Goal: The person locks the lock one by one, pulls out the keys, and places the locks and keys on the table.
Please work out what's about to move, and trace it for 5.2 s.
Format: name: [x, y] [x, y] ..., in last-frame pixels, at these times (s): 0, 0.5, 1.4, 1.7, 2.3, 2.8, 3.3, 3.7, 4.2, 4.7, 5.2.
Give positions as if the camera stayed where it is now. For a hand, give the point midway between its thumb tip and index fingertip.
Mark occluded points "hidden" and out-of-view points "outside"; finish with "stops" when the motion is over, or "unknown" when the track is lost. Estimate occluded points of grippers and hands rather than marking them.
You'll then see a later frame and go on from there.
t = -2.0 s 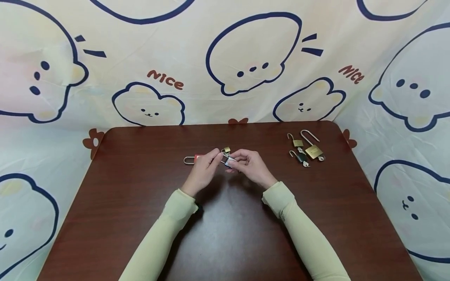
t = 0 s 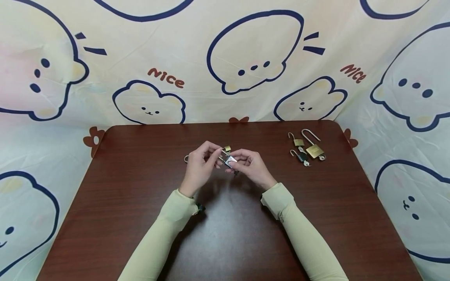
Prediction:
silver padlock: [229, 161] [229, 160] [230, 157] [230, 156] [228, 156] [226, 153] [227, 154] [222, 150] [220, 148] stops
bunch of silver keys: [236, 170] hidden hidden hidden [232, 167] [231, 162] [231, 162] [228, 160] [232, 159] [235, 157] [224, 179]
right hand: [224, 160] [224, 160] [226, 153] [225, 151] [226, 151] [226, 162] [224, 163] [224, 165] [228, 164] [230, 160] [221, 178]

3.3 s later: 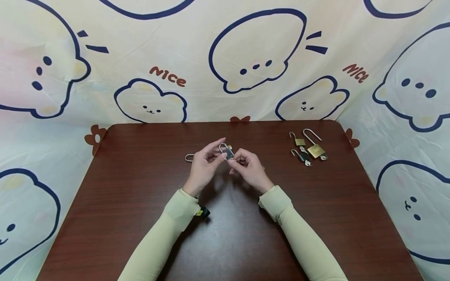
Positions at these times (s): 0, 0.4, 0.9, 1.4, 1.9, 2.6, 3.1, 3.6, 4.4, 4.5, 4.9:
silver padlock: [228, 153] [224, 149] [221, 147] [223, 147] [220, 148] [219, 150] [219, 150] [221, 151] [225, 153] [228, 155] [234, 152]
bunch of silver keys: [232, 161] [229, 159] [233, 158] [236, 156] [225, 178] [223, 180] [229, 172] [263, 151] [267, 154] [268, 155] [270, 157]
right hand: [226, 162] [225, 164] [229, 163] [231, 159] [222, 177] [219, 179] [225, 169] [259, 151] [246, 150] [234, 154] [231, 154]

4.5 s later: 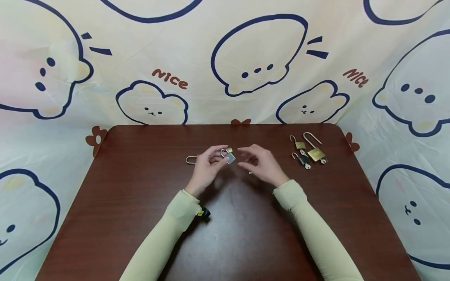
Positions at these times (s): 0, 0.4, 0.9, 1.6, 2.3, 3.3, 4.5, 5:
silver padlock: [229, 157] [235, 155] [252, 146] [262, 147] stops
black padlock: [304, 158] [304, 158] [304, 158] [304, 158] [304, 158] hidden [295, 153] [254, 163]
left hand: [224, 153] [231, 150] [242, 149] [253, 154] [254, 154] [239, 156] [219, 169] [228, 161]
right hand: [235, 156] [232, 156] [248, 148] [260, 148] [259, 149] [289, 152] [289, 153] [248, 161]

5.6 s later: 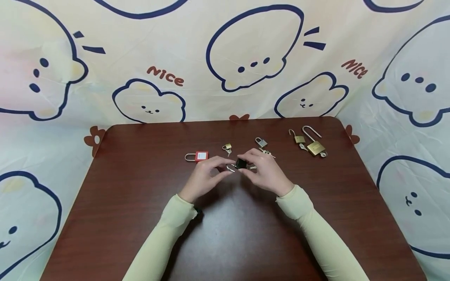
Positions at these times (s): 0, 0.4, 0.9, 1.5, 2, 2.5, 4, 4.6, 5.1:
black padlock: [240, 164] [237, 165] [237, 166] [237, 165] [236, 167] [235, 168] [228, 166] [211, 158] [196, 154]
single round-headed silver key: hidden hidden [247, 166] [247, 166] [246, 166] [245, 167] [235, 169] [236, 166] [230, 163]
left hand: [229, 170] [225, 167] [223, 168] [222, 167] [223, 169] [226, 169] [225, 167] [208, 159] [193, 155]
right hand: [234, 164] [231, 166] [231, 166] [232, 167] [232, 169] [229, 170] [229, 173] [233, 170] [228, 165]

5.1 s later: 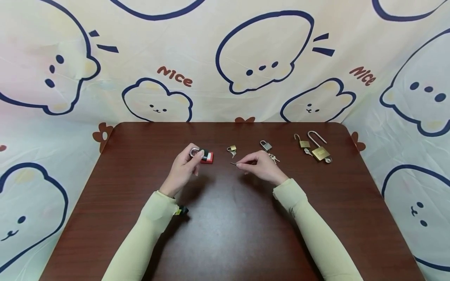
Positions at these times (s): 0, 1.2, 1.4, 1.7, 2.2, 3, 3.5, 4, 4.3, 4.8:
black padlock: [202, 154] [199, 155] [199, 155] [200, 153] [200, 149] [205, 137] stops
single round-headed silver key: [235, 164] [211, 144] stops
left hand: [199, 155] [196, 156] [195, 155] [196, 155] [194, 149] [193, 138] [194, 133] [195, 137] [196, 138] [199, 139]
right hand: [233, 166] [207, 144] [207, 143] [207, 143] [196, 142] [201, 137] stops

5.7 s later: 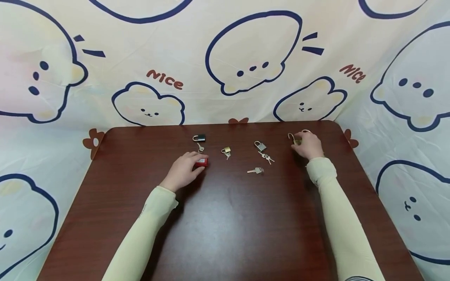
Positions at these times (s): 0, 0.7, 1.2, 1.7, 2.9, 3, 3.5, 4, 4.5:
medium brass padlock with key: [296, 141] [296, 143] [286, 144] [255, 147] [231, 164] stops
left hand: [202, 162] [202, 167] [203, 166] [221, 161] [220, 165] [220, 166] [219, 165] [219, 164] [218, 161]
right hand: [289, 140] [291, 144] [281, 143] [251, 149] [228, 165] [228, 165] [229, 164] [229, 165] [227, 162]

